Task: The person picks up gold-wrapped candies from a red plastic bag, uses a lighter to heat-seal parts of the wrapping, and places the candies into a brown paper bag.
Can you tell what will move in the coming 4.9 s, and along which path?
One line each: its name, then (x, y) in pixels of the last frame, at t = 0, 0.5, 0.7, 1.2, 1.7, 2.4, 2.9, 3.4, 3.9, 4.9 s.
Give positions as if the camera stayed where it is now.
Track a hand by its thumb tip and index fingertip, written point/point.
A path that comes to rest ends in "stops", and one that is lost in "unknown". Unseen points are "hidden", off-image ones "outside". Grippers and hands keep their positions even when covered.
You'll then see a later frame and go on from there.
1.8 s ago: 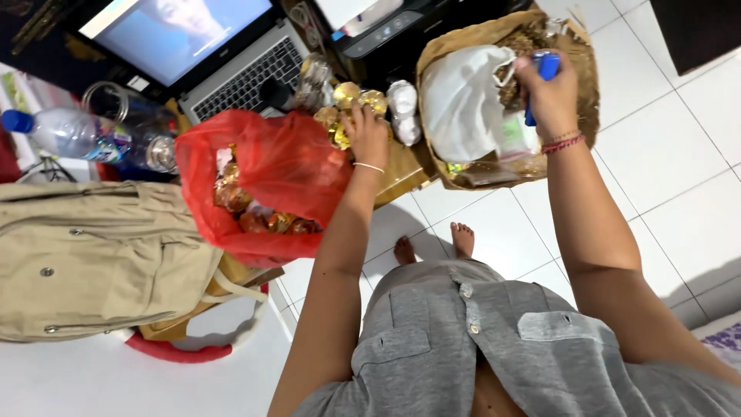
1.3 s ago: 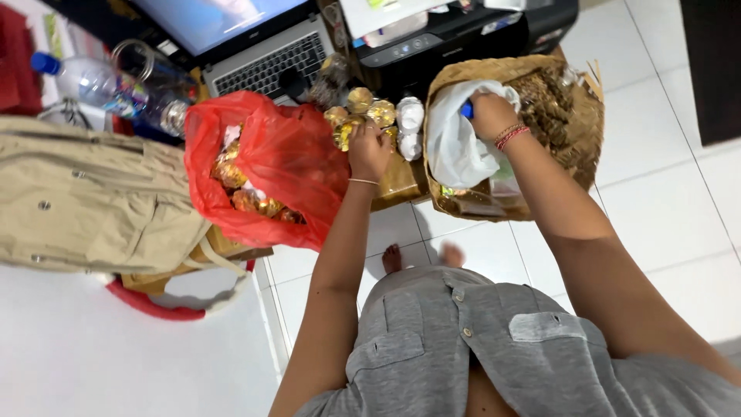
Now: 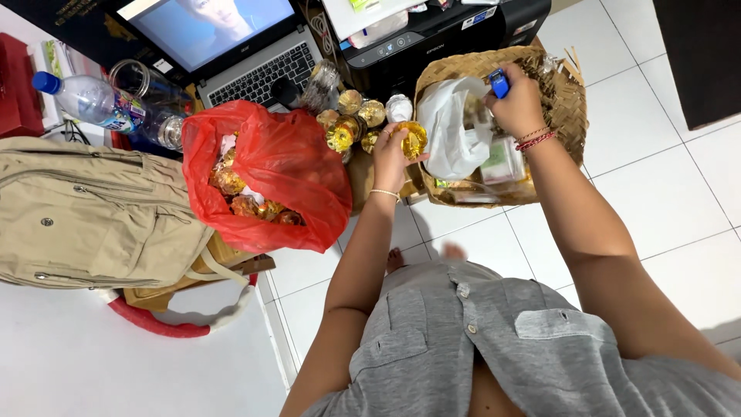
blue stapler: (499, 85) (495, 89) (457, 110) (427, 112) (440, 131) (432, 135) (437, 132) (441, 136) (417, 158) (409, 126)
gold foil cup: (410, 139) (413, 144) (418, 149) (412, 146) (403, 146) (407, 149) (410, 148) (406, 140) (397, 139) (390, 138)
small clear packet with yellow contents: hidden (456, 115) (432, 126) (424, 155) (410, 145) (408, 153) (410, 155) hidden hidden hidden
left hand: (405, 130)/(406, 124) (408, 140)/(410, 125) (406, 131)/(418, 125) (411, 159)/(409, 125) (406, 161)/(394, 128) (411, 168)/(400, 133) (409, 147)/(405, 131) (403, 144)/(395, 123) (396, 142)/(388, 122) (384, 143)/(378, 125)
right hand: (487, 97)/(494, 72) (469, 108)/(474, 82) (435, 137)/(431, 111) (413, 134)/(409, 112) (422, 149)/(429, 124) (424, 149)/(421, 126) (426, 147)/(425, 124) (419, 132)/(428, 118) (405, 141)/(402, 130) (398, 140)/(398, 117)

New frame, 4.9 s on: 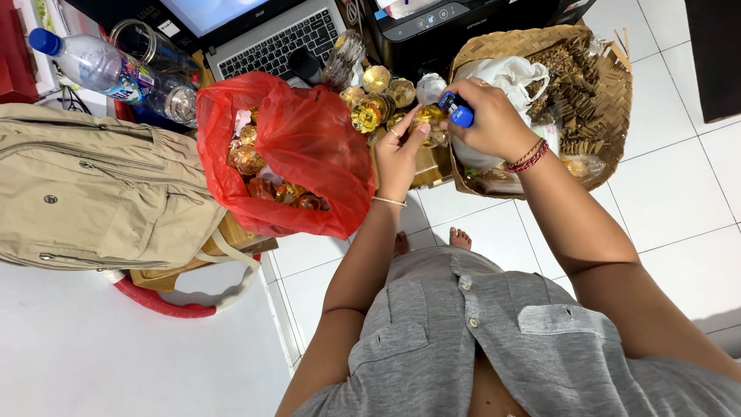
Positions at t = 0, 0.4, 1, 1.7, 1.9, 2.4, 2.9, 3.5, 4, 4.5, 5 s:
blue stapler: (456, 110) (459, 106) (474, 111) (469, 108) (470, 114) (466, 127) (461, 128) (474, 115) (493, 107) (532, 94) (534, 90)
gold foil cup: (431, 122) (425, 120) (443, 98) (432, 106) (432, 108) (431, 111) (431, 110) (443, 100) (461, 81) (501, 64) (504, 61)
gold foil cup: hidden hidden hidden hidden hidden hidden (424, 130) (413, 116) (405, 91) outside outside
small clear packet with yellow contents: hidden hidden hidden hidden hidden hidden hidden (440, 132) (453, 122) (487, 101) (491, 101)
left hand: (425, 128)/(418, 106) (426, 121)/(416, 105) (394, 91)/(373, 80) (408, 116)/(416, 100) (407, 112)/(419, 100) (409, 112)/(418, 99) (417, 114)/(422, 101) (405, 126)/(401, 94) (393, 93)/(391, 89) outside outside
right hand: (442, 125)/(445, 99) (440, 119)/(445, 99) (448, 112)/(458, 96) (447, 114)/(456, 92) (447, 119)/(456, 97) (455, 125)/(452, 113) (449, 135)/(437, 109) (462, 131)/(453, 90) (472, 121)/(476, 71) (504, 104)/(519, 56) (509, 104)/(522, 55)

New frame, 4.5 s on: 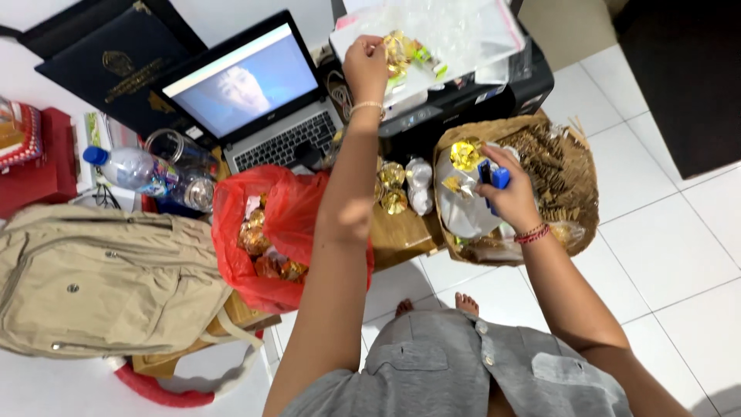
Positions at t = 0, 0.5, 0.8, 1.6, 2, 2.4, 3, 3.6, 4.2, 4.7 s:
blue stapler: (494, 178) (496, 175) (453, 189) (419, 196) (429, 192) (416, 212) (418, 205) (410, 215) (407, 217) (373, 231)
gold foil cup: (464, 155) (467, 153) (420, 176) (386, 202) (383, 204) (389, 209) (394, 209) (387, 222) (386, 227) (345, 249)
small clear packet with yellow contents: (457, 185) (461, 185) (422, 207) hidden hidden hidden hidden hidden hidden hidden
left hand: (380, 46)/(386, 44) (408, 56)/(402, 43) (426, 170)/(425, 158) (389, 207)/(383, 193) (383, 211)/(373, 199) (394, 211)/(384, 195) (397, 212)/(386, 196) (396, 222)/(389, 209) (389, 226)/(388, 209) (338, 245)/(337, 230)
right hand: (473, 187)/(479, 149) (477, 186)/(481, 148) (439, 205)/(431, 169) (402, 206)/(406, 171) (412, 198)/(415, 185) (404, 225)/(401, 201) (403, 216)/(417, 209) (402, 239)/(396, 208) (403, 236)/(400, 217) (368, 253)/(362, 230)

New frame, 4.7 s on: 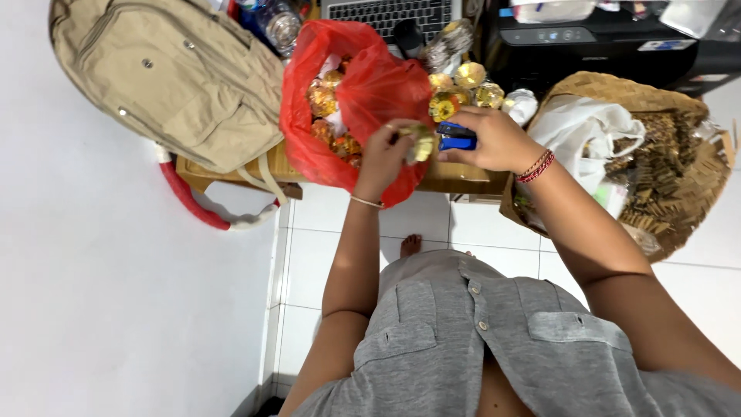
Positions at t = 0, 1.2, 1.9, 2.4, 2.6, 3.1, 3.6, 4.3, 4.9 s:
blue stapler: (456, 138) (643, 178) (594, 139) (676, 146) (663, 148) (587, 144) (589, 143) (569, 152) (567, 150)
gold foil cup: (445, 105) (445, 105) (444, 108) (472, 101) (533, 120) (552, 142) (540, 134) (541, 131) (548, 136)
small clear packet with yellow contents: hidden hidden hidden (625, 144) (604, 150) (553, 134) (538, 129) hidden hidden
left hand: (414, 136)/(421, 121) (462, 138)/(466, 138) (430, 115)/(428, 103) (458, 98)/(451, 94) (521, 113)/(519, 102) (553, 139)/(545, 126) (538, 135)/(530, 113) (539, 129)/(537, 111) (550, 139)/(553, 119)
right hand: (440, 157)/(445, 132) (612, 170)/(639, 162) (574, 149)/(592, 129) (642, 137)/(664, 127) (620, 145)/(645, 127) (563, 149)/(581, 128) (549, 147)/(570, 128) (549, 164)/(577, 116) (540, 153)/(561, 148)

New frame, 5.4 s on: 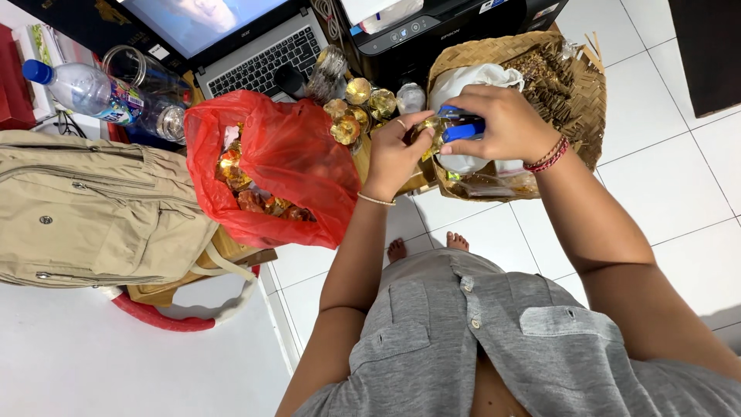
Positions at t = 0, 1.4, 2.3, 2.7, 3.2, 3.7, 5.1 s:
blue stapler: (461, 126) (358, 118) (546, 94) (473, 100) (469, 113) (514, 72) (468, 115)
gold foil cup: (430, 133) (222, 153) stops
gold foil cup: (386, 133) (386, 133) (386, 133) (391, 104) (404, 110) (408, 115) (426, 150)
small clear packet with yellow contents: hidden hidden hidden hidden hidden (490, 83) (424, 125)
left hand: (427, 129)/(429, 111) (250, 139)/(254, 145) (373, 110)/(376, 109) (383, 102)/(382, 99) (394, 107)/(389, 105) (395, 115)/(389, 104) (438, 136)/(431, 120)
right hand: (444, 152)/(446, 110) (341, 129)/(349, 105) (530, 79)/(538, 80) (479, 112)/(469, 93) (482, 120)/(473, 107) (499, 92)/(501, 69) (440, 129)/(453, 107)

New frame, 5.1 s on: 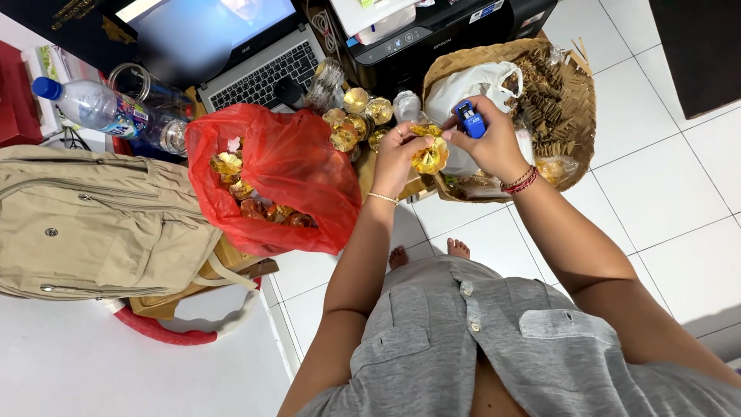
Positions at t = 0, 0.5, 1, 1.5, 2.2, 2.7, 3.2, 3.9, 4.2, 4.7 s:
blue stapler: (469, 119) (485, 106) (449, 129) (457, 123) (443, 140) (439, 131) (437, 131) (411, 135) (371, 147) (318, 164)
gold foil cup: (428, 154) (417, 149) (423, 149) (418, 140) (416, 140) (412, 133) (410, 140) (394, 146) (353, 158) (258, 211)
small clear packet with yellow contents: (426, 130) (446, 129) (429, 136) (419, 131) hidden hidden hidden hidden hidden hidden
left hand: (440, 140)/(433, 125) (405, 144)/(404, 132) (417, 132)/(418, 130) (408, 133)/(404, 127) (407, 130)/(404, 130) (411, 135)/(391, 117) (406, 126)/(404, 120) (393, 143)/(393, 127) (350, 156)/(352, 141) (248, 205)/(247, 201)
right hand: (442, 134)/(454, 111) (458, 120)/(467, 104) (438, 143)/(441, 123) (431, 134)/(443, 118) (427, 153)/(423, 120) (422, 138)/(431, 128) (417, 150)/(419, 108) (402, 151)/(408, 129) (361, 166)/(362, 137) (309, 185)/(306, 160)

